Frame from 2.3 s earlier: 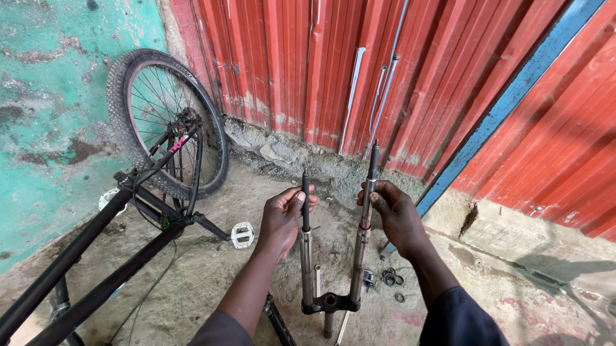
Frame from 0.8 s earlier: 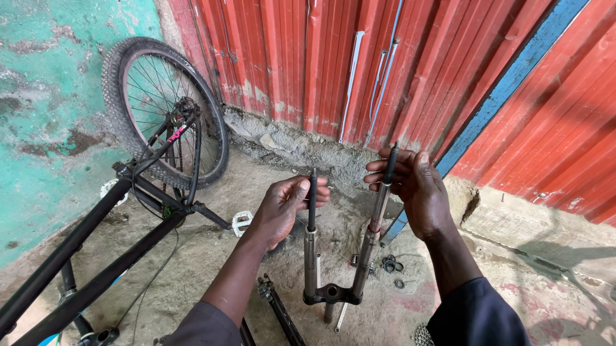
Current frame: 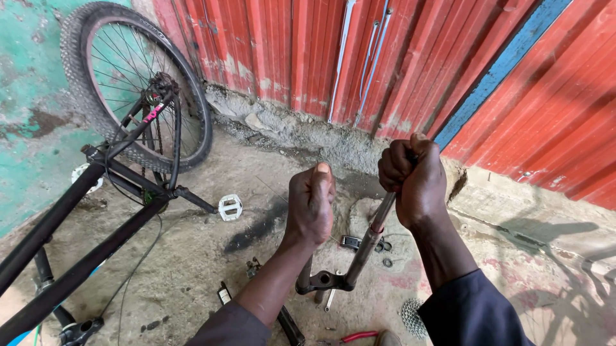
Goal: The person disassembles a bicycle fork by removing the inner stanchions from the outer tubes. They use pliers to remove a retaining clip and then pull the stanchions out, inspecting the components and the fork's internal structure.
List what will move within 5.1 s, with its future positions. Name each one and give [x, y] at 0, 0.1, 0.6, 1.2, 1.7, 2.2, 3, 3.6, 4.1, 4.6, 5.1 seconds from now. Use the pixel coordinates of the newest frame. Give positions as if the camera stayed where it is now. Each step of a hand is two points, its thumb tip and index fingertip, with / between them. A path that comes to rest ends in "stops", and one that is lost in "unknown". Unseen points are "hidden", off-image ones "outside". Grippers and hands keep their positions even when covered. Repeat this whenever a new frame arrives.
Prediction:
silver fork stanchions with black crown: [354, 261] [357, 263] [349, 270] [338, 263] [350, 281] [355, 285] [334, 256] [328, 230] [309, 214] [412, 267] [417, 283]
left hand: [323, 165]/[329, 199] [322, 164]/[328, 198] [310, 165]/[314, 200] [306, 179]/[309, 205] [354, 205]/[342, 211] [335, 202]/[335, 206] [333, 210]/[340, 201] [354, 268]/[353, 265] [296, 194]/[286, 208] [368, 283]/[383, 280] [372, 290]/[383, 287]
right hand: [416, 137]/[414, 170] [420, 142]/[418, 176] [400, 148]/[399, 170] [392, 134]/[380, 178] [291, 175]/[298, 207] [291, 189]/[290, 213] [348, 167]/[328, 188] [356, 167]/[329, 186] [361, 242]/[342, 241] unknown

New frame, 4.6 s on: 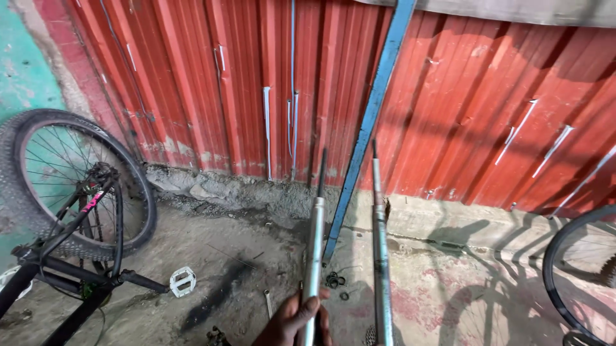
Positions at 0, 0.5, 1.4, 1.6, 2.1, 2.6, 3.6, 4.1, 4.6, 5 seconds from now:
silver fork stanchions with black crown: [346, 279] [360, 295] [366, 293] [370, 290] [375, 294] [365, 293] [365, 278] [341, 290] [321, 296] [318, 294]
left hand: [315, 301]/[329, 297] [324, 310]/[335, 306] [325, 303]/[339, 306] [332, 301]/[344, 300] [338, 304]/[348, 304] [326, 304]/[337, 304] [323, 301]/[335, 299] [300, 316]/[311, 312] [277, 322]/[287, 316] [275, 316]/[285, 309]

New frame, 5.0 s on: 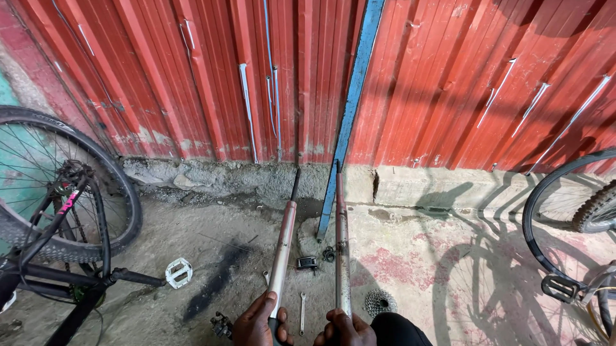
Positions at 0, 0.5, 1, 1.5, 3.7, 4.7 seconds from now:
silver fork stanchions with black crown: [311, 272] [315, 271] [314, 277] [315, 274] [333, 255] [329, 260]
left hand: [269, 297]/[279, 290] [273, 291]/[282, 285] [269, 304]/[277, 288] [271, 294]/[275, 284] [296, 303]/[297, 293] [283, 303]/[293, 291]
right hand: [342, 311]/[331, 317] [346, 297]/[334, 307] [348, 301]/[335, 311] [347, 296]/[335, 305] [371, 298]/[363, 303] [360, 299]/[351, 313]

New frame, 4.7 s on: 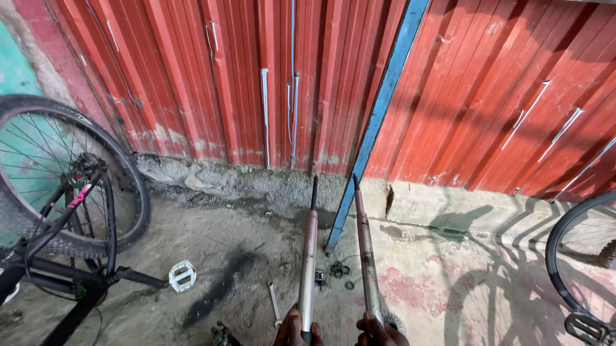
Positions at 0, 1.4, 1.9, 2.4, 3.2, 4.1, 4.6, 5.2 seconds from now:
left hand: [288, 312]/[299, 300] [274, 305]/[299, 296] [275, 306]/[301, 297] [280, 311]/[308, 306] [274, 307]/[302, 298] [272, 309]/[302, 298] stops

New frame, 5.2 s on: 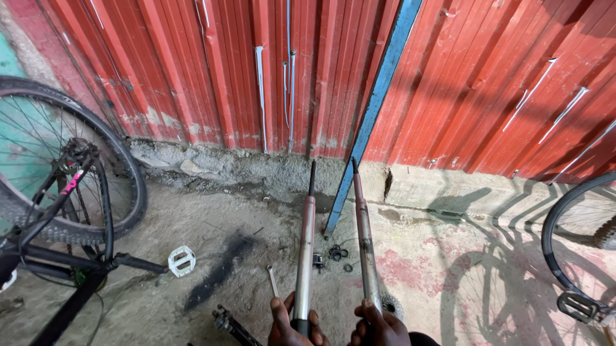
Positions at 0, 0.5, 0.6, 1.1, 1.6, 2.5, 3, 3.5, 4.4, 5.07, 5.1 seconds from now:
silver fork stanchions with black crown: [336, 265] [339, 271] [340, 273] [341, 272] [340, 273] [340, 271] [339, 273] [339, 272] [334, 284] [333, 272] [333, 271]
left hand: [270, 302]/[299, 292] [273, 310]/[304, 299] [273, 309]/[303, 297] [270, 308]/[302, 296] [270, 309]/[301, 297] [268, 309]/[300, 298] [268, 309]/[300, 297] [274, 309]/[300, 299] [273, 314]/[296, 306] [282, 297]/[301, 297] [283, 297]/[300, 296]

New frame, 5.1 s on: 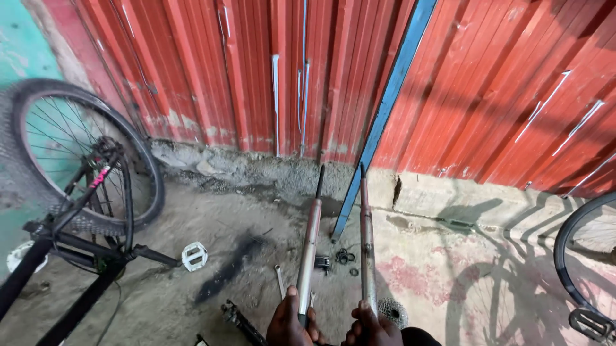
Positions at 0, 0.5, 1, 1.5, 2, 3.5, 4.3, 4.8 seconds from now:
silver fork stanchions with black crown: [337, 267] [338, 277] [338, 269] [335, 273] [220, 296] [231, 316] [199, 313] [210, 299]
left hand: [287, 288]/[304, 289] [286, 293]/[302, 292] [289, 289]/[303, 287] [292, 299]/[301, 290] [164, 273]/[176, 287] [204, 281]/[180, 243] [185, 257]/[182, 278] [205, 253]/[208, 261]
right hand: [367, 300]/[356, 311] [370, 302]/[355, 312] [371, 296]/[358, 309] [367, 301]/[354, 312] [283, 332]/[293, 319] [229, 303]/[231, 281] [330, 299]/[326, 286] outside

